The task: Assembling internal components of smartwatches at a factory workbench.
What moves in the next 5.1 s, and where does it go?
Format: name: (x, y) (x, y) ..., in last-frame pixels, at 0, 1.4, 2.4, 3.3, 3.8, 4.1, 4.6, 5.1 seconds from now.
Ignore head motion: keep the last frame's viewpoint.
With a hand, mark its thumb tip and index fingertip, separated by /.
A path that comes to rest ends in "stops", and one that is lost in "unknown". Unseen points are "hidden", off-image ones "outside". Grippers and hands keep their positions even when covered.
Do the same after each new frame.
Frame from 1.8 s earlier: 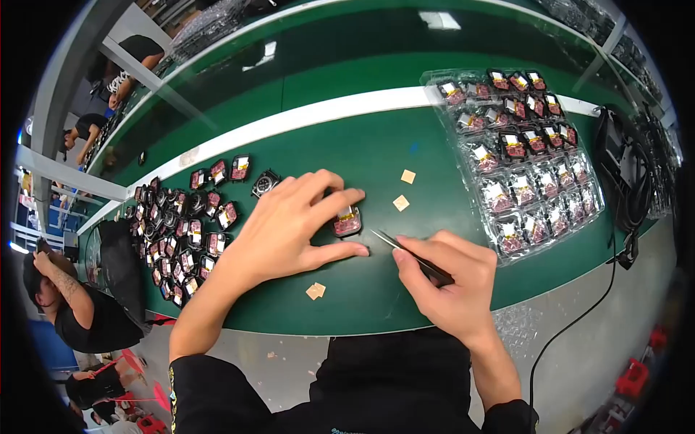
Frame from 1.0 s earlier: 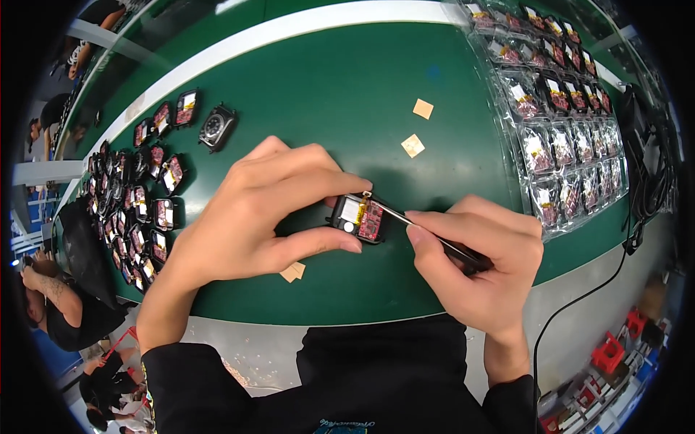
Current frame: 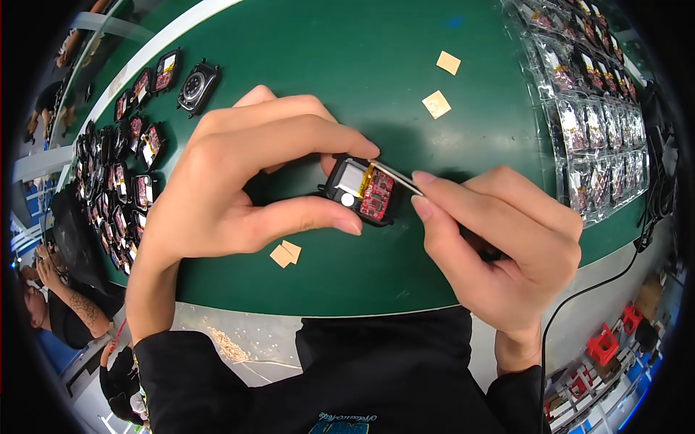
metal tweezers with black grip: (418, 192) (437, 220) (424, 216) (426, 183) (412, 186) (436, 191) (449, 184) (476, 180)
open black smartwatch case with red circuit board: (362, 190) (355, 210) (349, 197) (653, 214) (630, 83) (639, 125) stops
open black smartwatch case with red circuit board: hidden hidden hidden hidden hidden (110, 47) (141, 18) (311, 133)
left hand: (342, 250)/(356, 150) (341, 264)/(345, 173) (330, 251)/(342, 166) (512, 210)/(556, 64) (601, 81)/(619, 75) outside (160, 19)/(161, 5) (316, 184)/(335, 98)
right hand: (432, 205)/(425, 176) (432, 220)/(420, 201) (419, 219)/(419, 202) (422, 177)/(417, 163) (411, 186)/(404, 180) (432, 189)/(427, 170) (443, 184)/(443, 165) (459, 173)/(466, 156)

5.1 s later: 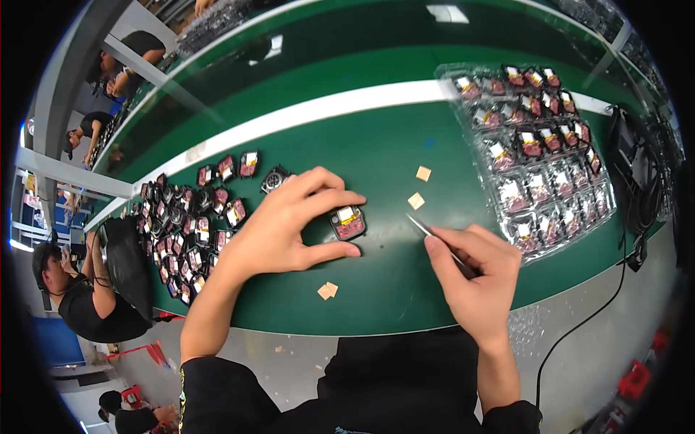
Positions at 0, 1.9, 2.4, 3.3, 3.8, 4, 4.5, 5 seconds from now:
metal tweezers with black grip: (443, 245) (414, 267) (418, 271) (418, 273) (419, 272) (417, 272) (418, 273) (424, 269)
open black smartwatch case with red circuit board: (347, 222) (370, 258) (369, 262) stops
left hand: (348, 254)/(359, 202) (357, 297)/(366, 239) (359, 300)/(367, 242) (357, 299)/(362, 246) (357, 299)/(364, 243) (357, 298)/(361, 245) (356, 295)/(362, 245) (354, 292)/(365, 242)
right hand: (432, 242)/(436, 231) (418, 268)/(407, 252) (418, 272)/(408, 258) (416, 272)/(405, 259) (419, 273)/(408, 260) (418, 273)/(406, 261) (418, 273)/(406, 261) (423, 268)/(416, 256)

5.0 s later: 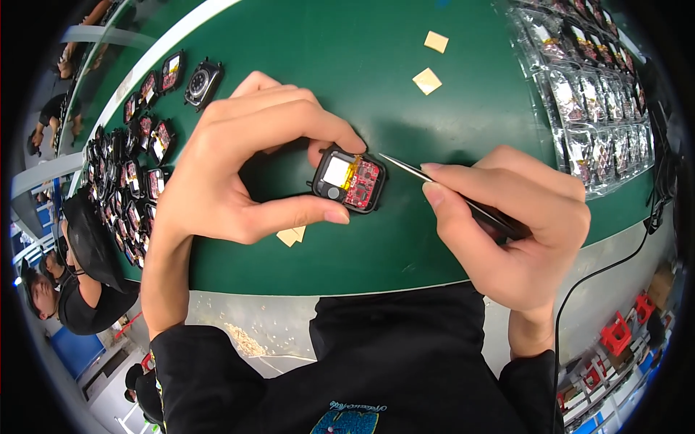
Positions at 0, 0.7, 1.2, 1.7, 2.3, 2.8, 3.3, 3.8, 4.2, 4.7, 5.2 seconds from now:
metal tweezers with black grip: (447, 192) (414, 172) (410, 165) (446, 176) (448, 169) (448, 173) (467, 152) (473, 151) (468, 155) (476, 162) (463, 205)
open black smartwatch case with red circuit board: (349, 180) (514, 74) (646, 146) stops
open black smartwatch case with red circuit board: hidden hidden hidden hidden hidden (136, 131) (201, 126) (342, 134) (311, 110) (382, 192) (384, 203)
left hand: (336, 227)/(348, 146) (480, 127)/(486, 26) (630, 142)/(641, 126) (205, 129)/(161, 71) (153, 141)/(128, 119) (149, 115)/(139, 94) (251, 109)/(237, 45) (348, 184)/(365, 86) (309, 142)/(308, 69) (366, 231)/(387, 155) (367, 250)/(376, 166)
right hand: (444, 190)/(435, 170) (429, 172)/(431, 178) (405, 169)/(398, 157) (439, 173)/(439, 154) (440, 166)/(440, 144) (438, 168)/(438, 147) (460, 152)/(462, 132) (465, 146)/(467, 128) (457, 147)/(463, 130) (464, 159)/(469, 134) (461, 210)/(455, 189)

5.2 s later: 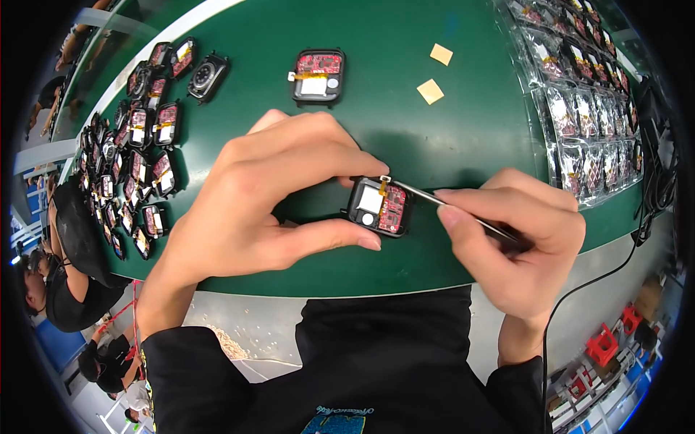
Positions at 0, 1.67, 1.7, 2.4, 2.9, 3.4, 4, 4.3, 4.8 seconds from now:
metal tweezers with black grip: (456, 210) (443, 211) (441, 211) (447, 216) (467, 203) (457, 206) (442, 191) (451, 194) (463, 201)
open black smartwatch case with red circuit board: (379, 206) (368, 206) (366, 206) (367, 209) (366, 200) (492, 188) (623, 122) stops
left hand: (360, 252)/(374, 170) (346, 268)/(359, 162) (346, 269)/(358, 163) (350, 263)/(356, 176) (345, 240)/(365, 166) (461, 221)/(505, 119) (555, 59)/(579, 46) (290, 87)/(288, 15) (314, 125)/(318, 48)
right hand: (454, 215)/(449, 195) (446, 212)/(435, 191) (446, 212)/(435, 192) (444, 215)/(430, 200) (454, 199)/(451, 180) (443, 195)/(441, 187) (435, 189)/(432, 172) (445, 197)/(442, 186) (448, 194)/(450, 173)

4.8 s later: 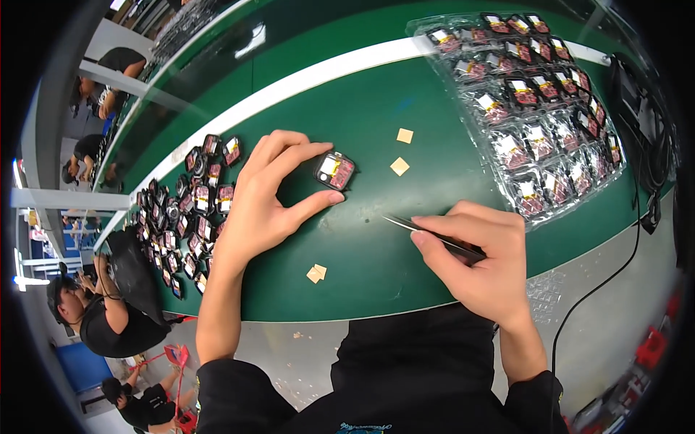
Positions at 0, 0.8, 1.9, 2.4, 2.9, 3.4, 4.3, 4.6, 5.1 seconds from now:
metal tweezers with black grip: (434, 238) (439, 240) (415, 233) (430, 243) stops
open black smartwatch case with red circuit board: (336, 170) (381, 235) (379, 234) (375, 240) (374, 241) (374, 242) (374, 244) stops
left hand: (333, 198)/(327, 145) (368, 272)/(374, 210) (368, 274)/(367, 209) (361, 285)/(365, 215) (362, 286)/(367, 217) (365, 284)/(366, 219) (363, 283)/(362, 226) (364, 284)/(362, 226) (363, 290)/(362, 228)
right hand: (422, 234)/(421, 219) (432, 239)/(428, 230) (426, 238)/(413, 221) (430, 244)/(420, 233) unknown

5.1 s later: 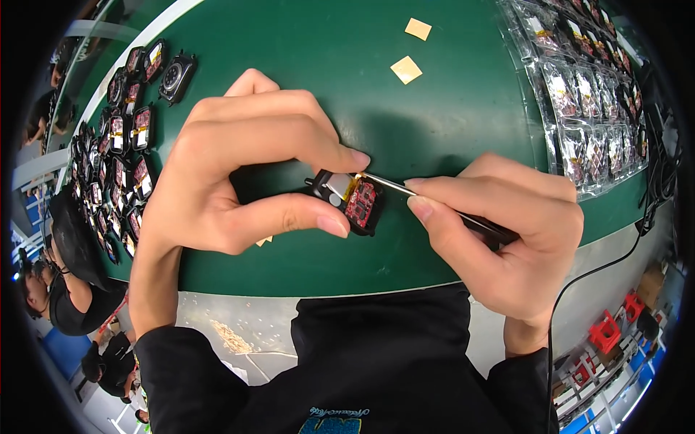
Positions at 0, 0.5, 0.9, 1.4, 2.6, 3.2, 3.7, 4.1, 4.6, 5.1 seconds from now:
metal tweezers with black grip: (437, 205) (439, 207) (438, 207) (433, 206) (440, 206) (405, 200) (447, 187) (427, 181) (412, 181) (434, 190)
open black smartwatch case with red circuit board: (347, 200) (346, 197) (345, 197) (342, 198) (345, 194) (345, 195) (339, 178) (570, 90) (644, 158) (644, 158)
left hand: (331, 265)/(330, 163) (333, 264)/(331, 155) (330, 261)/(329, 155) (327, 264)/(322, 155) (335, 258)/(334, 155) (331, 259)/(332, 157) (314, 208)/(335, 137) (514, 138)/(543, 36) (600, 119)/(616, 109) (173, 67)/(161, 45)
right hand: (433, 206)/(419, 186) (433, 209)/(422, 187) (434, 206)/(420, 186) (431, 206)/(417, 190) (433, 204)/(421, 185) (424, 209)/(412, 193) (434, 185)/(437, 165) (422, 180)/(415, 168) (412, 183)/(410, 178) (418, 186)/(416, 162)

